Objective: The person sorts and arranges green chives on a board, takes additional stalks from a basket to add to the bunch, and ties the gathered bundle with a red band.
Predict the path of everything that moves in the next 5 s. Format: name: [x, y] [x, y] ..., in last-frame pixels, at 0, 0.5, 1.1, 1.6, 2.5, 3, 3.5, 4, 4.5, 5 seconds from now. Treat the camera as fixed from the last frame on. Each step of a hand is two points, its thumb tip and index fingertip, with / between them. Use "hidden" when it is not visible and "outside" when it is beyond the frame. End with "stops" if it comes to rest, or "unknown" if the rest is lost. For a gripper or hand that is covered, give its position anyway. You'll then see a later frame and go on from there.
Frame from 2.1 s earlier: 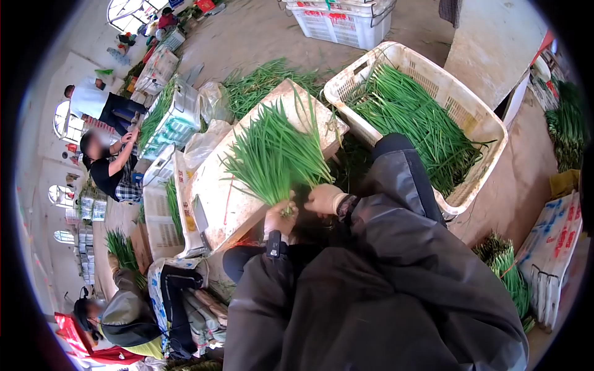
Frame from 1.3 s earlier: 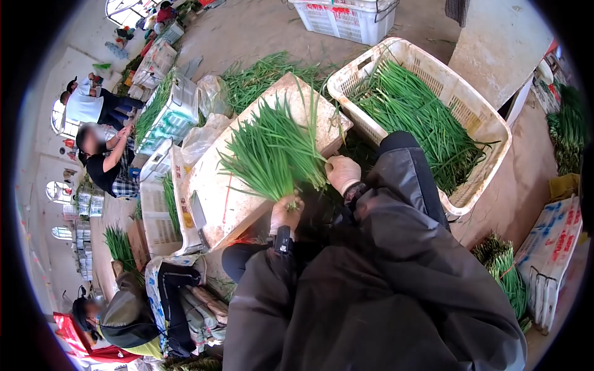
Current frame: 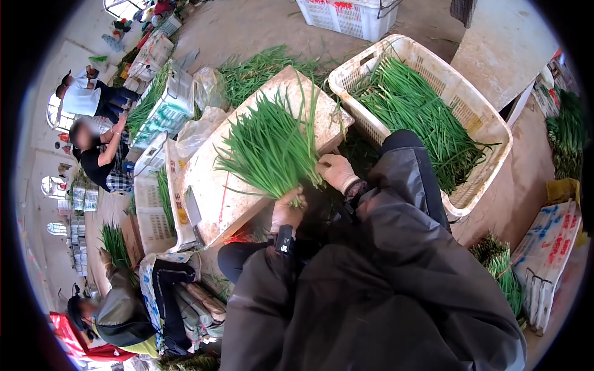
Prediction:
large bunch of green chives: [265, 158] [264, 155] [262, 156] [262, 155] [247, 162] [238, 170] [240, 174] [251, 169] stops
small bunch of green chives: [301, 153] [301, 153] [301, 153] [304, 148] [286, 139] [288, 130] [280, 50] hidden hidden hidden
left hand: [296, 190]/[297, 186] [296, 188]/[299, 183] [299, 189]/[299, 184] [298, 186]/[297, 183] [280, 185]/[279, 186] [276, 186]/[277, 186] [281, 186]/[280, 187] [286, 185]/[294, 178] [280, 190]/[290, 183] [285, 189]/[289, 183]
right hand: [316, 166]/[319, 164] [307, 177]/[308, 176] [316, 156]/[323, 159] [319, 160]/[323, 161] [309, 169]/[307, 161] [330, 145]/[329, 131] [316, 72]/[320, 63] [302, 191]/[301, 177] [299, 204]/[287, 184] [294, 200]/[294, 191]

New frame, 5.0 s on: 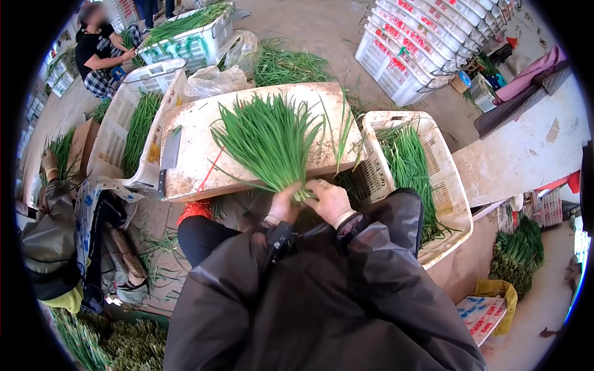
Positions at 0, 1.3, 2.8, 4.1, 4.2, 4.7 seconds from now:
right hand: [306, 198]/[310, 190] [324, 191]/[324, 190] [332, 160]/[340, 160] [298, 173]/[305, 169] [301, 172]/[306, 171] [301, 190]/[301, 190]

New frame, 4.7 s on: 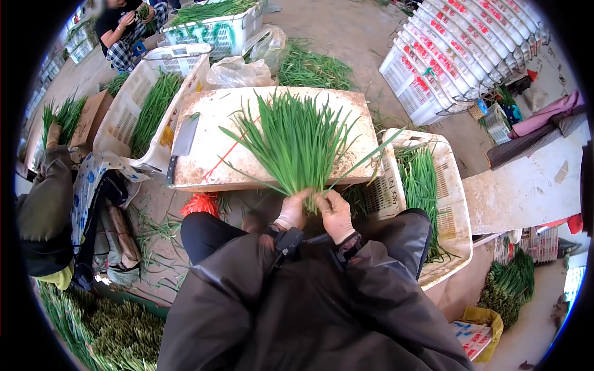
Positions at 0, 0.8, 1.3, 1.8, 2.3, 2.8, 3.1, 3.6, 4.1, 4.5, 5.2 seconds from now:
large bunch of green chives: [297, 148] [296, 149] [298, 149] [296, 150] [295, 150] [296, 149] [296, 150] [307, 151] [322, 153] [339, 154] [322, 135]
left hand: [308, 190]/[312, 186] [308, 189]/[314, 187] [316, 191]/[315, 184] [315, 197]/[315, 192] [315, 198]/[315, 191] [314, 196]/[314, 194] [314, 197]/[314, 194] [327, 209]/[321, 198] [323, 217]/[315, 220] [321, 199]/[318, 195] [337, 176]/[335, 160]
right hand: [318, 199]/[318, 199] [324, 172]/[316, 187] [322, 189]/[323, 190] [328, 188]/[327, 186] [319, 191]/[319, 192] [335, 216]/[336, 214] [330, 199]/[326, 209] [299, 194]/[304, 182] [328, 187]/[326, 184] [344, 189]/[341, 186] [318, 212]/[337, 181]

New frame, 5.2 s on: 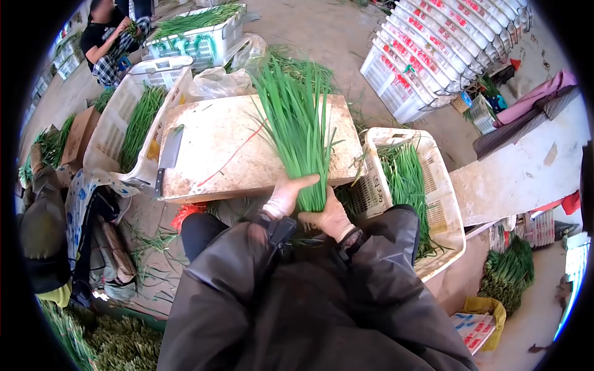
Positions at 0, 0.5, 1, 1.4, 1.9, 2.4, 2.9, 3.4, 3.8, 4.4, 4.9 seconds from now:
large bunch of green chives: [300, 139] [324, 104] [320, 112] [331, 105] [314, 102] [294, 135] [295, 150] [296, 152] [271, 143] [253, 139] [252, 143]
left hand: [316, 177]/[314, 163] [321, 164]/[310, 141] [311, 157]/[301, 127] [313, 142]/[305, 120] [307, 138]/[301, 126] [296, 143]/[302, 142] [305, 153]/[308, 151] [311, 155]/[311, 148] [283, 135]/[285, 134] [256, 132]/[260, 122] [257, 145]/[265, 120]
right hand: [302, 215]/[318, 183] [306, 154]/[304, 134] [295, 161]/[297, 149] [299, 151]/[299, 139] [295, 148]/[296, 130] [295, 150]/[293, 139] [292, 177]/[292, 152] [297, 178]/[307, 144] [343, 185]/[342, 180] [340, 207]/[343, 210] [340, 176]/[338, 167]

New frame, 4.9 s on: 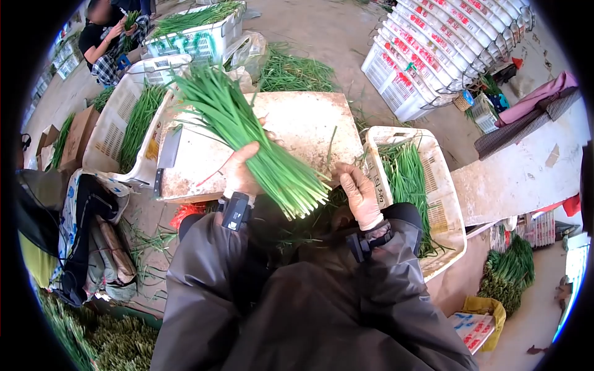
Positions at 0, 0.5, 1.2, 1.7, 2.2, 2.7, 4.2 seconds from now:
large bunch of green chives: [251, 144] [294, 150] [310, 157] [303, 157] [313, 159] [342, 143] [277, 113]
thin red band: [218, 170] [218, 170] [218, 170] [218, 170] [218, 170] [247, 136] [246, 136]
left hand: [256, 145]/[264, 120] [318, 177]/[313, 163] [322, 168]/[316, 155] [315, 165]/[305, 152] [318, 157]/[314, 148] [258, 141]/[238, 130] [282, 123]/[268, 110]
right hand: [341, 177]/[338, 167] [293, 208]/[311, 170] [311, 184]/[304, 177] [302, 188]/[299, 172] [314, 178]/[304, 171] [347, 158]/[324, 145] [269, 136]/[275, 124]

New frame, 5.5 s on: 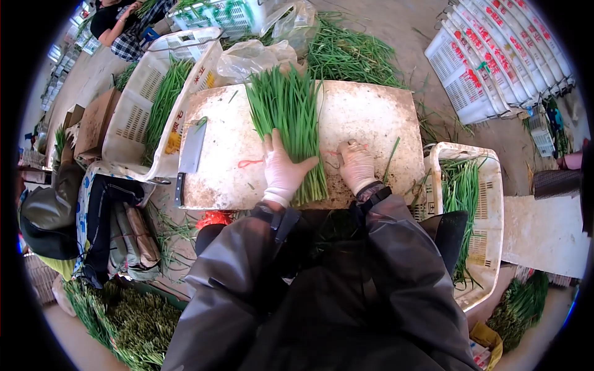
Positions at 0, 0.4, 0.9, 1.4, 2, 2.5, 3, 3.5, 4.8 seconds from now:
thin red band: [295, 157] [297, 154] [337, 152] stops
handful of untrimmed chives: hidden hidden hidden hidden hidden hidden hidden [463, 245] [460, 206]
left hand: [313, 159]/[272, 130] [315, 164]/[281, 127] [293, 148]/[269, 131] [290, 163]/[289, 147] [353, 185]/[363, 182] [381, 198]/[380, 192] [381, 212]/[377, 198] stops
right hand: [342, 156]/[344, 152] [348, 156]/[351, 152] [354, 146]/[347, 139] [385, 359]/[338, 368] [426, 361]/[420, 355] [453, 320]/[458, 308] [518, 214]/[515, 203] [458, 241]/[462, 237] [455, 205]/[457, 201]

